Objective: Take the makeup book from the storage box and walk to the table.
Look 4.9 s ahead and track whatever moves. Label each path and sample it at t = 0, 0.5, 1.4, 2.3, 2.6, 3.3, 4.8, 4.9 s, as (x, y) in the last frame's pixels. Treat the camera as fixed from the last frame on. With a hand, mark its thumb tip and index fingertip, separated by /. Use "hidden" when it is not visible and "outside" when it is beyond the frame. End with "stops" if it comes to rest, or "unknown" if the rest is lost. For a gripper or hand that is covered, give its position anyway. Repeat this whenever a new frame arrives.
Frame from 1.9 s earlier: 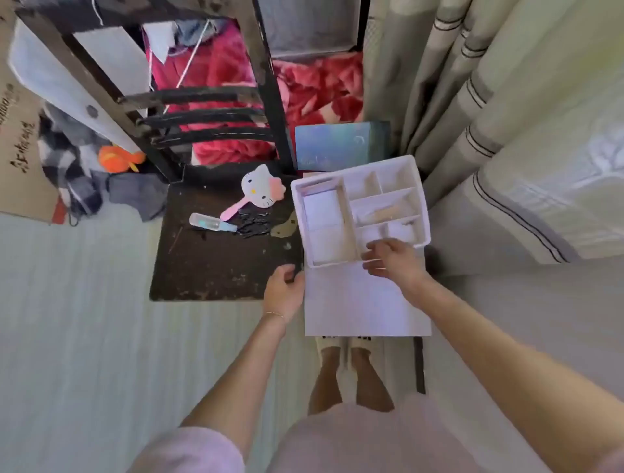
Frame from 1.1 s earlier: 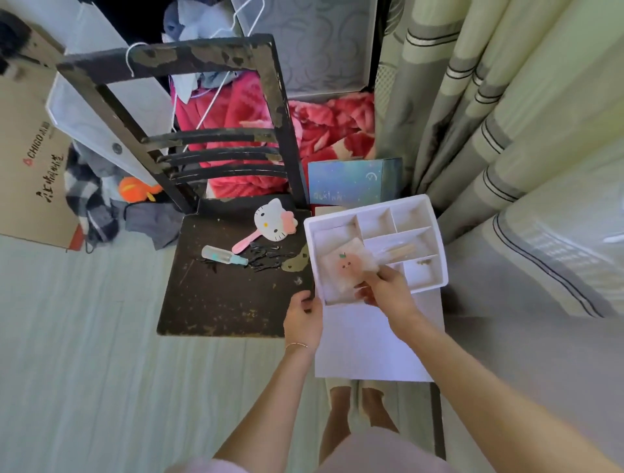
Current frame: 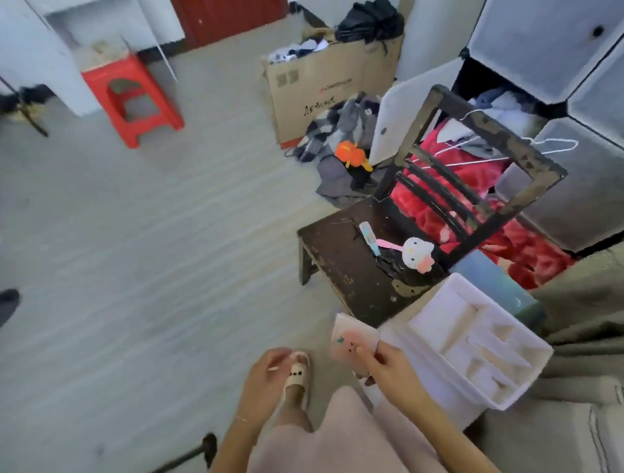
small makeup book with peach cover: (354, 341) (311, 319) (174, 170) (57, 111) (54, 87) (7, 46) outside outside
left hand: (289, 358)/(293, 353) (167, 414)/(175, 413) (79, 240)/(88, 238) outside outside outside outside outside
right hand: (354, 342)/(349, 345) (317, 326)/(322, 335) (182, 175)/(184, 181) (69, 118)/(68, 123) (65, 94)/(63, 97) (17, 53)/(16, 57) outside outside

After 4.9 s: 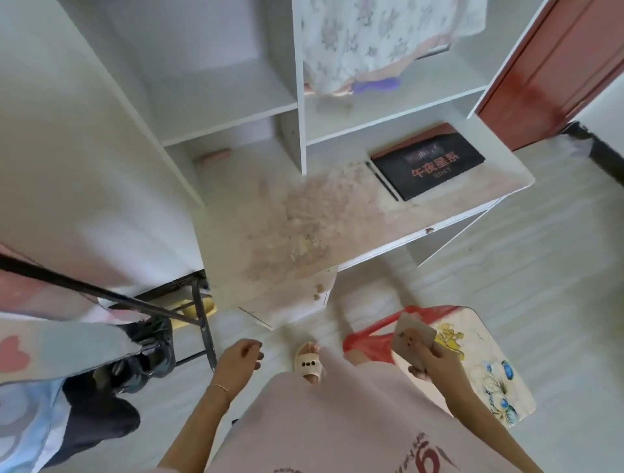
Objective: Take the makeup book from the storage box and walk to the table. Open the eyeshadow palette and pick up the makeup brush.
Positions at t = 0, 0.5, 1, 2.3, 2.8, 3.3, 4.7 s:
small makeup book with peach cover: (412, 338) (441, 299) (432, 157) (446, 195) (410, 194) (383, 197) (351, 187)
black eyeshadow palette: (427, 161) (427, 161) (427, 161) (427, 161) (427, 161) (427, 161) (432, 175)
left hand: (255, 343)/(263, 345) (316, 259)/(326, 260) (365, 190)/(356, 183) (449, 209)/(440, 190) (389, 194)/(386, 189) (360, 198)/(360, 188) (404, 192)/(398, 178)
right hand: (415, 347)/(414, 357) (442, 308)/(438, 316) (435, 159)/(433, 162) (451, 188)/(449, 177) (429, 207)/(433, 191) (401, 208)/(402, 201) (420, 203)/(420, 188)

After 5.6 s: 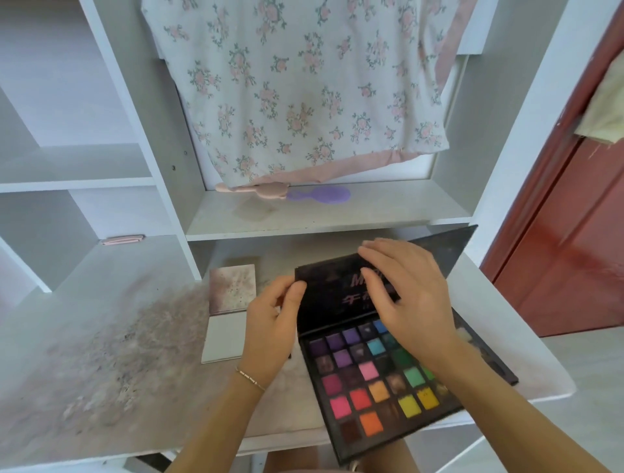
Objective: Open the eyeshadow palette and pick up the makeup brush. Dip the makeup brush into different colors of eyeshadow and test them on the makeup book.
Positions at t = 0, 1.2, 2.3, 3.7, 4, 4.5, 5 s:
small makeup book with peach cover: (230, 312) (230, 312) (232, 294) (277, 319) stops
black eyeshadow palette: (390, 336) (405, 346) (378, 307) stops
thin black makeup brush: (281, 321) (281, 321) (281, 321) (397, 310) (386, 302) (343, 297) (341, 294)
left hand: (300, 281)/(314, 280) (313, 269)/(303, 250) (265, 304)/(269, 290) (284, 353)/(250, 316) (285, 366)/(253, 332) (281, 365)/(252, 341) (281, 365)/(252, 341)
right hand: (368, 264)/(361, 248) (378, 321)/(374, 291) (325, 288)/(317, 287) (390, 304)/(378, 293) (371, 300)/(358, 302) (336, 295)/(330, 299) (331, 293)/(326, 304)

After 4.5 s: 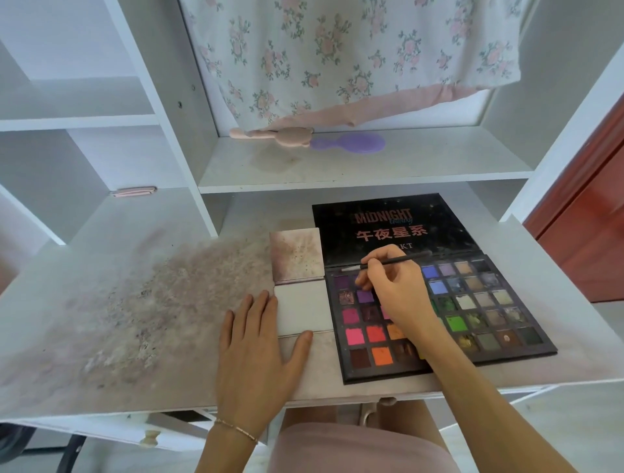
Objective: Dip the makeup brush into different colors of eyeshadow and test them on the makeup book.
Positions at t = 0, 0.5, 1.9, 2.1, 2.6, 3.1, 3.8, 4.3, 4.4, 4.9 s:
thin black makeup brush: (382, 262) (381, 259) (309, 264) (306, 267) (306, 269) (307, 268) (312, 260) (403, 247) (404, 253) (398, 255)
left hand: (306, 331)/(273, 303) (306, 331)/(273, 303) (293, 342)/(277, 318) stops
right hand: (366, 258)/(361, 263) (362, 256)/(356, 268) (298, 267)/(297, 270) (295, 270)/(293, 273) (295, 272)/(293, 274) (295, 271)/(293, 273) (304, 260)/(298, 260) (388, 247)/(378, 250) (387, 253)/(379, 257) (380, 257)/(374, 263)

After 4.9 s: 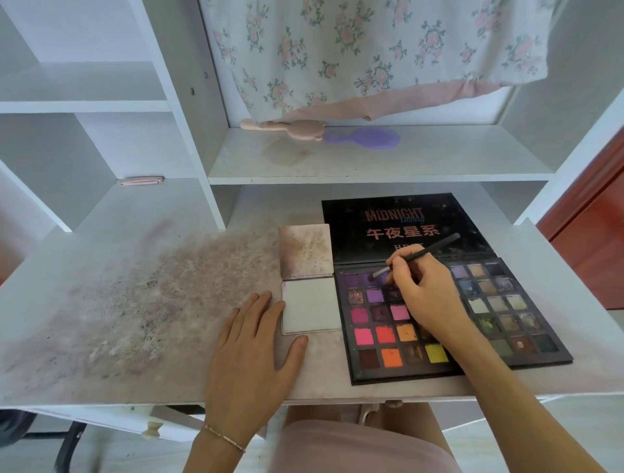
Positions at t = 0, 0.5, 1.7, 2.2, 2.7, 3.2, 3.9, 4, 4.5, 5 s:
thin black makeup brush: (414, 256) (402, 248) (328, 264) (328, 265) (328, 265) (351, 250) (442, 255) (436, 257) (431, 259) (359, 254)
right hand: (392, 257)/(386, 262) (376, 249)/(371, 252) (307, 267)/(304, 267) (307, 268)/(305, 270) (307, 267)/(305, 269) (331, 249)/(322, 246) (414, 256)/(408, 259) (410, 258)/(404, 263) (405, 261)/(400, 267) (334, 257)/(332, 257)

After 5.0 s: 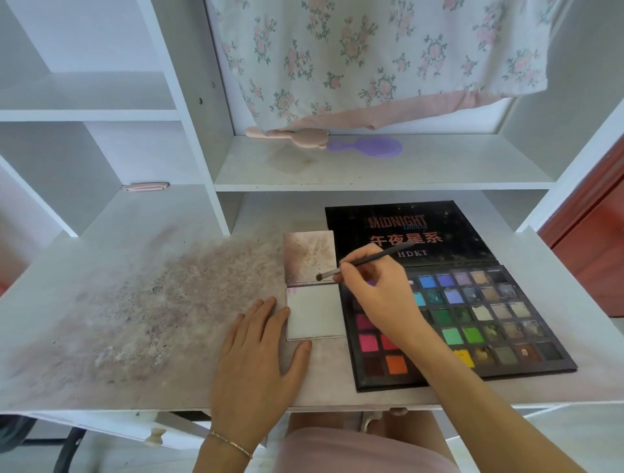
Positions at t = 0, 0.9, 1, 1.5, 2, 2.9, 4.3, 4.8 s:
thin black makeup brush: (364, 260) (338, 270) (337, 271) (338, 271) (345, 264) (462, 275) (433, 270) (348, 265)
right hand: (339, 264)/(338, 264) (316, 274)/(316, 274) (316, 275)/(315, 276) (317, 275)/(316, 276) (322, 267)/(320, 265) (433, 270)/(432, 267) (407, 269)/(406, 267) (330, 266)/(325, 267)

